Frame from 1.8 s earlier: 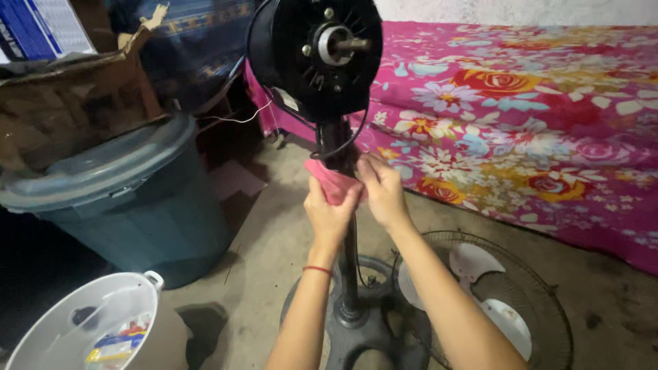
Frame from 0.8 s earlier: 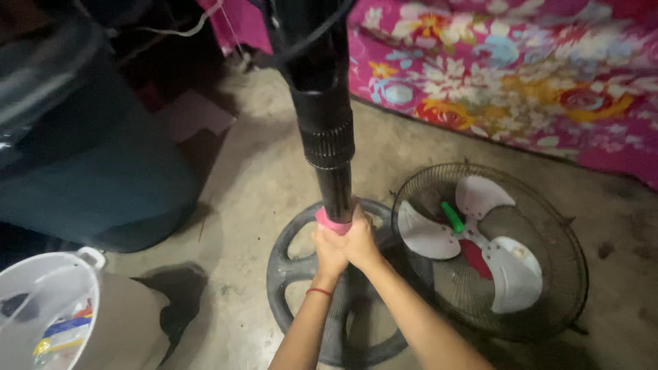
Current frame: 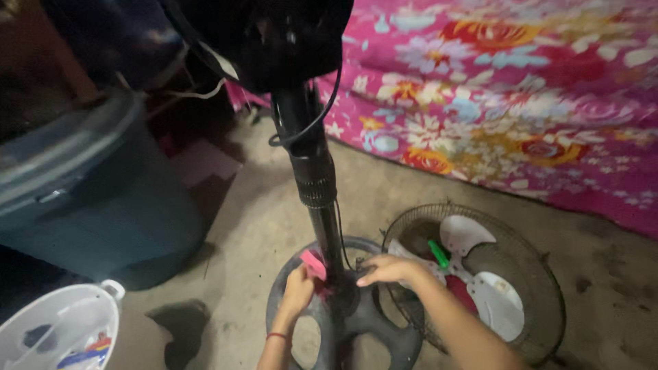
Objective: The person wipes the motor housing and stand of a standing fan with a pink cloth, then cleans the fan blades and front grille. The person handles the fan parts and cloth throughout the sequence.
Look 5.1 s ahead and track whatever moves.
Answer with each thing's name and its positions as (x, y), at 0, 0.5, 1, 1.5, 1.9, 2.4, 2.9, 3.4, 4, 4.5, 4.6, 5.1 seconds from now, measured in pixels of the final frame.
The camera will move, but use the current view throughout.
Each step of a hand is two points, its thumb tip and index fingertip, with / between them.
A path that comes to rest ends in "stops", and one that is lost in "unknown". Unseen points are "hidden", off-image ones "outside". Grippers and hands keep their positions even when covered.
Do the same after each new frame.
pink cloth: (315, 267) (308, 221) (376, 193) outside outside outside outside outside (362, 149) (317, 248) (334, 242) (403, 123)
black standing fan body: (316, 185) (316, 185) (316, 185) (316, 185) (316, 185) (316, 185) (316, 185) (316, 185) (316, 185) (304, 203) (302, 192) (297, 202)
left hand: (318, 269)/(324, 272) (292, 230)/(304, 220) (341, 247)/(357, 214) outside outside outside outside outside outside (326, 127)/(233, 116) (311, 125)/(232, 104) (287, 151)/(271, 120)
right hand: (362, 284)/(361, 264) (347, 201)/(342, 207) (392, 141)/(367, 151) outside outside outside outside outside (381, 136)/(369, 105) (327, 231)/(320, 219) (346, 229)/(339, 221) (421, 114)/(413, 102)

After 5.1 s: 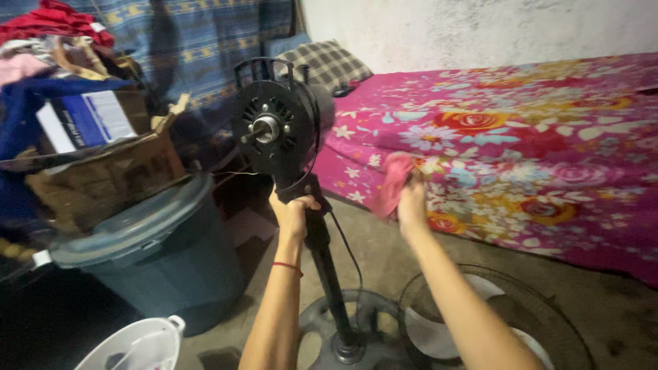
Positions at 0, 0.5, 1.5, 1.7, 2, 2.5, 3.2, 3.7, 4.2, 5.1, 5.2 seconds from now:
pink cloth: (394, 183) (349, 104) (322, 100) (355, 94) (329, 52) (300, 81) (305, 71) (318, 87) (316, 97) (321, 113) (321, 111)
black standing fan body: (316, 231) (318, 240) (307, 227) (306, 228) (308, 228) (307, 227) (305, 226) (302, 228) (302, 230) (304, 236) (304, 236)
left hand: (311, 202)/(301, 182) (308, 217)/(315, 192) (277, 71)/(210, 44) (278, 85)/(264, 58) (272, 87)/(259, 67) (276, 94)/(259, 73) (277, 102)/(258, 81) stops
right hand: (405, 177)/(399, 169) (361, 111)/(372, 85) (323, 88)/(336, 91) (354, 75)/(350, 87) (319, 48)/(316, 35) (308, 73)/(316, 55) (290, 131)/(283, 67) (319, 94)/(337, 65) (313, 99)/(317, 89) (326, 91)/(325, 79) (315, 101)/(321, 79)

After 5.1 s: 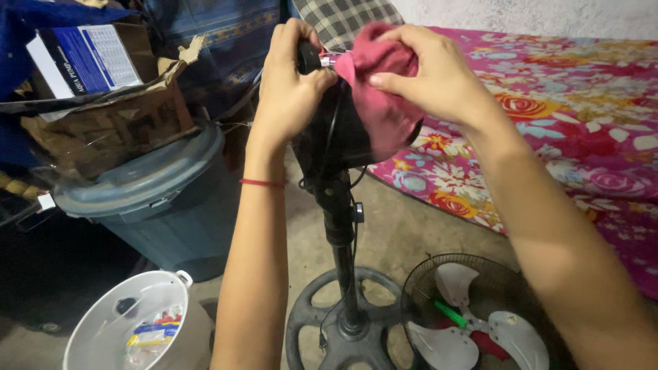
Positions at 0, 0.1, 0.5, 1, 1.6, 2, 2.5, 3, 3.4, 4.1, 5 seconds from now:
pink cloth: (380, 90) (378, 86) (357, 68) (373, 85) (427, 3) (357, 52) (361, 47) (356, 43) (397, 32) (413, 36) (383, 155)
right hand: (394, 64)/(393, 45) (374, 73)/(386, 42) (376, 51)/(380, 51) (380, 60)/(378, 47) outside (372, 67)/(384, 58) (369, 67)/(368, 50) (368, 65)/(364, 50) (399, 37)/(386, 39) (413, 65)/(407, 48) (407, 124)/(387, 111)

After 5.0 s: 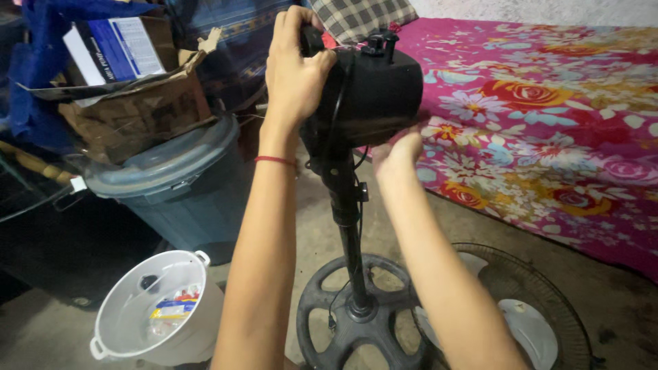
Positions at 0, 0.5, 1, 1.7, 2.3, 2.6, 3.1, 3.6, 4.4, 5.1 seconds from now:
pink cloth: (389, 144) (360, 169) (348, 204) (362, 223) (351, 242) (359, 241) (497, 278) (501, 306) (454, 342) outside
black standing fan body: (345, 213) (349, 214) (345, 204) (357, 204) (352, 209) (351, 212) (372, 289) stops
black wire rear grille with clips: (499, 313) (499, 313) (499, 313) (499, 313) (499, 313) (499, 313) (499, 313) (493, 308) outside outside
white three-blade fan propeller: (481, 313) (481, 313) (481, 313) (481, 313) (481, 313) (481, 313) (481, 313) (490, 298) outside outside
green-handled screwdriver: (457, 297) (457, 297) (457, 297) (457, 297) (457, 297) (457, 297) (468, 282) (473, 275) (429, 343) (370, 362)
dark red rag: (492, 326) (492, 326) (492, 326) (492, 326) (492, 326) (492, 326) (492, 326) (486, 320) outside outside
left hand: (327, 50)/(313, 26) (343, 49)/(322, 16) (357, 74)/(310, 42) (359, 171)/(367, 165) (358, 161)/(346, 158) (353, 161)/(333, 154) (438, 307)/(402, 299) (433, 348)/(432, 340) outside outside
right hand: (411, 113)/(392, 101) (362, 175)/(363, 159) (351, 207)/(363, 181) (360, 241)/(353, 218) (358, 243)/(365, 215) (369, 236)/(359, 233) (510, 266)/(493, 262) (510, 288)/(495, 288) (446, 327)/(434, 323) outside

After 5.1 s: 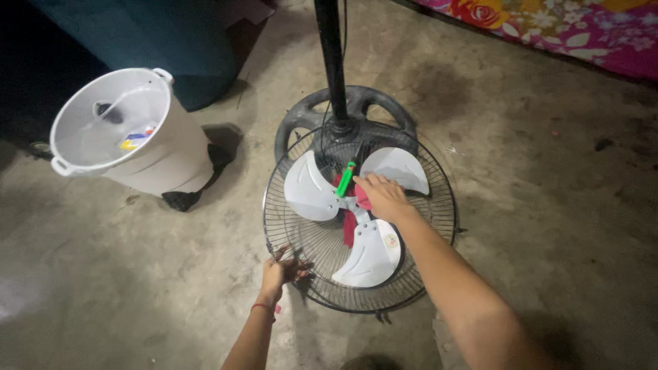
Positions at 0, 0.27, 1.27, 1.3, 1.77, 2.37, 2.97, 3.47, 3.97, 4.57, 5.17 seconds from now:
pink cloth: (364, 195) (371, 197) (404, 188) (405, 188) (431, 188) (451, 216) (497, 235) (469, 244) (482, 231) (384, 220) (396, 194)
white three-blade fan propeller: (352, 203) (356, 210) (365, 209) (365, 209) (365, 209) (365, 209) (362, 214) (358, 218) (328, 220) (266, 217) (270, 221)
green-handled screwdriver: (347, 177) (350, 183) (357, 186) (357, 188) (341, 194) (422, 206) (483, 217) (455, 232) (452, 240) stops
dark red rag: (347, 218) (347, 222) (359, 216) (359, 216) (359, 216) (359, 216) (359, 216) (359, 216) (359, 216) (359, 216) (356, 186)
left hand: (290, 261)/(287, 245) (290, 258)/(286, 247) (365, 201)/(348, 193) (366, 203)/(347, 193) (345, 211)/(338, 209) (425, 219)/(420, 211) (362, 227)/(352, 232) (356, 228)/(353, 235) (325, 232)/(321, 239) (269, 226)/(267, 233) (274, 230)/(273, 236)
right hand: (374, 204)/(355, 178) (382, 211)/(362, 184) (408, 182)/(396, 173) (410, 182)/(398, 172) (436, 193)/(421, 176) (427, 193)/(422, 191) (472, 213)/(485, 215) (456, 224)/(461, 222) (460, 222)/(468, 218) (369, 215)/(369, 211) (375, 183)/(378, 181)

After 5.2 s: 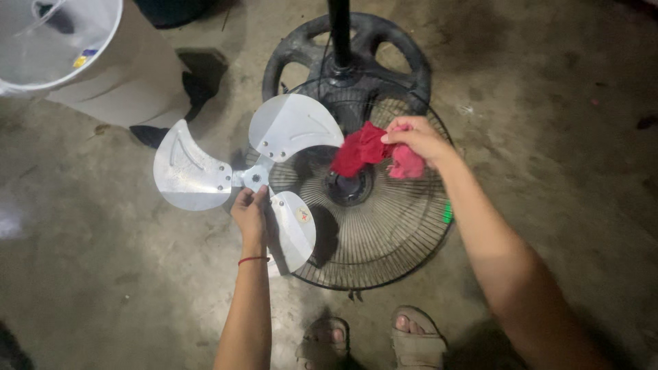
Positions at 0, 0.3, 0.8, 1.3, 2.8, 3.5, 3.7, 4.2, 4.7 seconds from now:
pink cloth: (407, 159) (466, 150) (566, 172) (568, 196) (437, 190) (431, 229) stops
white three-blade fan propeller: (256, 178) (288, 168) (399, 179) (408, 187) (353, 191) (381, 208) stops
dark red rag: (361, 149) (440, 128) (587, 136) (581, 168) (428, 183) (516, 180) outside hidden hidden
left hand: (262, 186)/(260, 192) (284, 177)/(287, 187) (389, 182)/(386, 193) (399, 186)/(393, 200) (343, 197)/(339, 199) (447, 141)/(455, 135) (635, 118)/(628, 141) unknown
right hand: (384, 142)/(388, 140) (460, 124)/(459, 117) (599, 136)/(593, 125) (603, 166)/(602, 166) (434, 172)/(431, 172) (496, 176)/(488, 171) outside unknown

